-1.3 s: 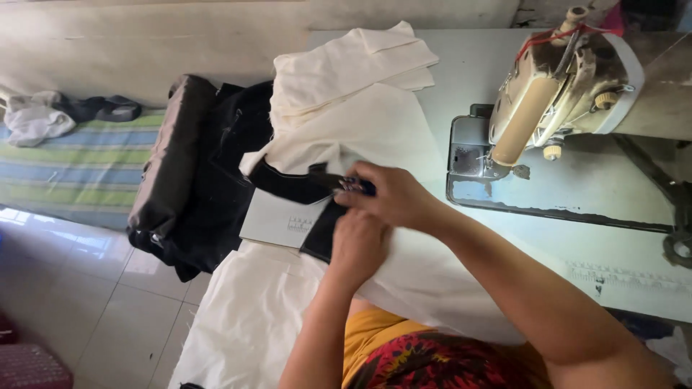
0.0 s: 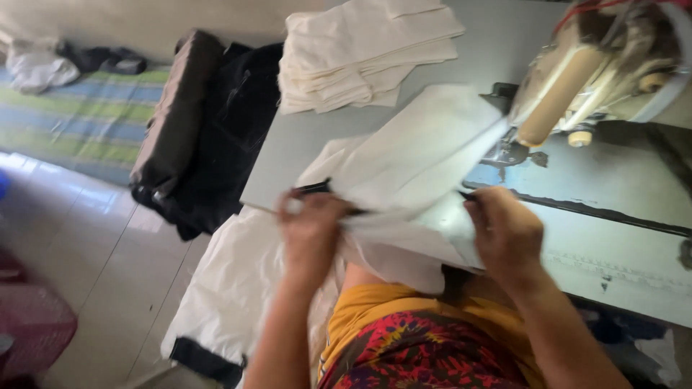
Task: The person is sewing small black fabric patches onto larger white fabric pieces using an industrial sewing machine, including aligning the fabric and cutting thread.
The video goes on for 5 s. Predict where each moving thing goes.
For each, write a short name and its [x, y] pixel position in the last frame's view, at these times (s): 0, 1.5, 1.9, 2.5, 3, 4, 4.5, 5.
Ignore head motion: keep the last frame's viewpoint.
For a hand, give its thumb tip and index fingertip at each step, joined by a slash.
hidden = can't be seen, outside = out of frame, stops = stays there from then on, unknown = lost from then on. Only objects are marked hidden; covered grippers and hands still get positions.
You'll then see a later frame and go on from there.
white fabric with sewn black patches: [400, 184] [265, 295] [250, 262] stops
blue-handled thread snips: [469, 197] hidden hidden hidden outside stops
white fabric piece: hidden hidden [367, 36] [393, 44] [452, 269] [452, 212] stops
black rectangular fabric patch: hidden hidden hidden hidden hidden outside outside [500, 227]
left hand: [332, 225]/[342, 211] [205, 323]/[180, 319] [344, 57]/[351, 42] [471, 62]/[464, 77] [441, 287]/[467, 262] [480, 228]/[486, 206] [498, 216]/[499, 212] [490, 243]/[520, 217]

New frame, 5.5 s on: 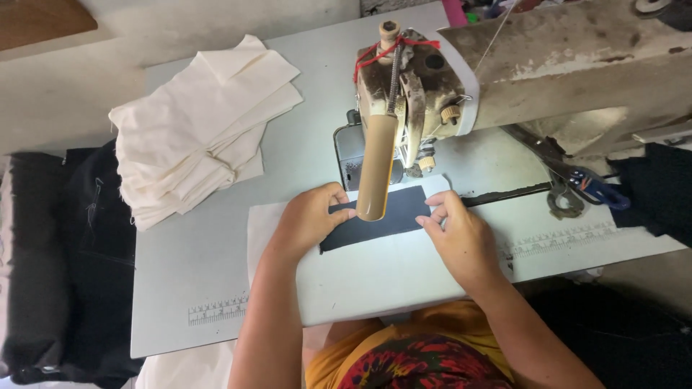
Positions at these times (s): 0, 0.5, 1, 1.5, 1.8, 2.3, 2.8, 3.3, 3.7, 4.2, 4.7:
white fabric piece: [362, 259] [362, 259] [362, 259] [362, 259] [362, 259] [362, 259] [362, 259] [362, 259] [368, 254] [375, 244] [394, 233]
black rectangular fabric patch: [378, 217] [366, 242] [347, 262] [340, 240] [343, 239] [329, 226] [332, 224] [333, 225] [331, 216] [329, 201] [328, 188]
left hand: [352, 218]/[348, 209] [373, 231]/[382, 231] [285, 270]/[273, 248] [295, 253]/[269, 238] [290, 249]/[284, 255] [283, 233]/[254, 230] [288, 232]/[255, 228] [291, 232]/[268, 221] [372, 243]/[380, 211] [374, 223]/[374, 200] [374, 208]/[376, 179]
right hand: [423, 223]/[433, 208] [366, 263]/[385, 233] [389, 247]/[390, 220] [382, 229]/[383, 207] [387, 229]/[379, 221] [379, 219]/[376, 208] [383, 221]/[384, 212] [380, 220]/[382, 210] [420, 214]/[398, 212] [427, 191]/[402, 189] [436, 297]/[421, 293]

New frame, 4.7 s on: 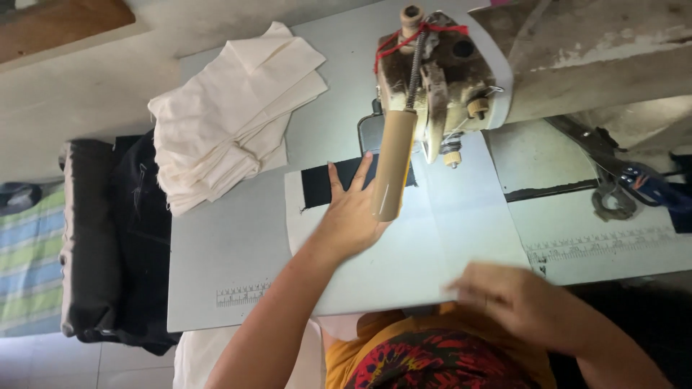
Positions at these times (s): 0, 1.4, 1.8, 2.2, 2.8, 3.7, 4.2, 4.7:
white fabric piece: [416, 232] [517, 214] [511, 206] [509, 202] [497, 190] [488, 141] [516, 139] [348, 118]
black rectangular fabric patch: [351, 182] [377, 202] [397, 231] [395, 227] [377, 190] [374, 122] [369, 102] [356, 179]
left hand: [398, 202]/[402, 172] [410, 210]/[392, 208] [411, 223]/[409, 180] [417, 234]/[411, 197] [393, 243]/[413, 228] [374, 184]/[394, 177] [392, 130]/[400, 109] [367, 173]/[355, 142]
right hand: [460, 297]/[444, 292] [654, 232]/[677, 198] [500, 237]/[490, 210] [474, 261]/[455, 238] [491, 258]/[427, 234] [481, 182]/[464, 174] unknown

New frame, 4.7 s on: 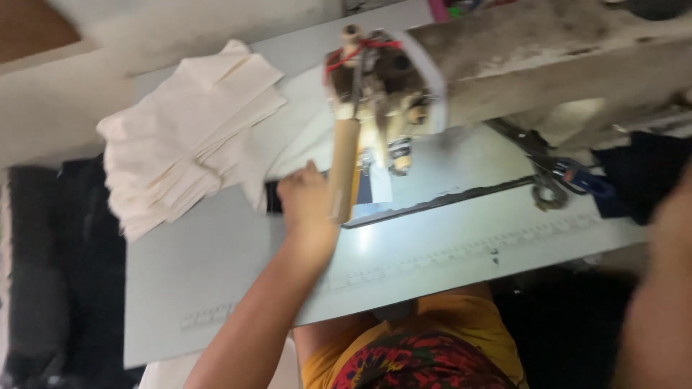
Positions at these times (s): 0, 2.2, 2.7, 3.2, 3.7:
white fabric piece: [308, 135] [282, 143] stops
white fabric piece: [189, 119] [270, 237] [370, 254] [333, 270] [370, 243]
left hand: [331, 186]/[318, 157] [258, 247]/[247, 214] [384, 301]/[389, 256] [368, 268]/[371, 233] [366, 258]/[379, 223]
right hand: [684, 160]/[674, 148] [539, 207]/[539, 197] [379, 301]/[360, 267] [419, 330]/[437, 322] [632, 211]/[635, 182]

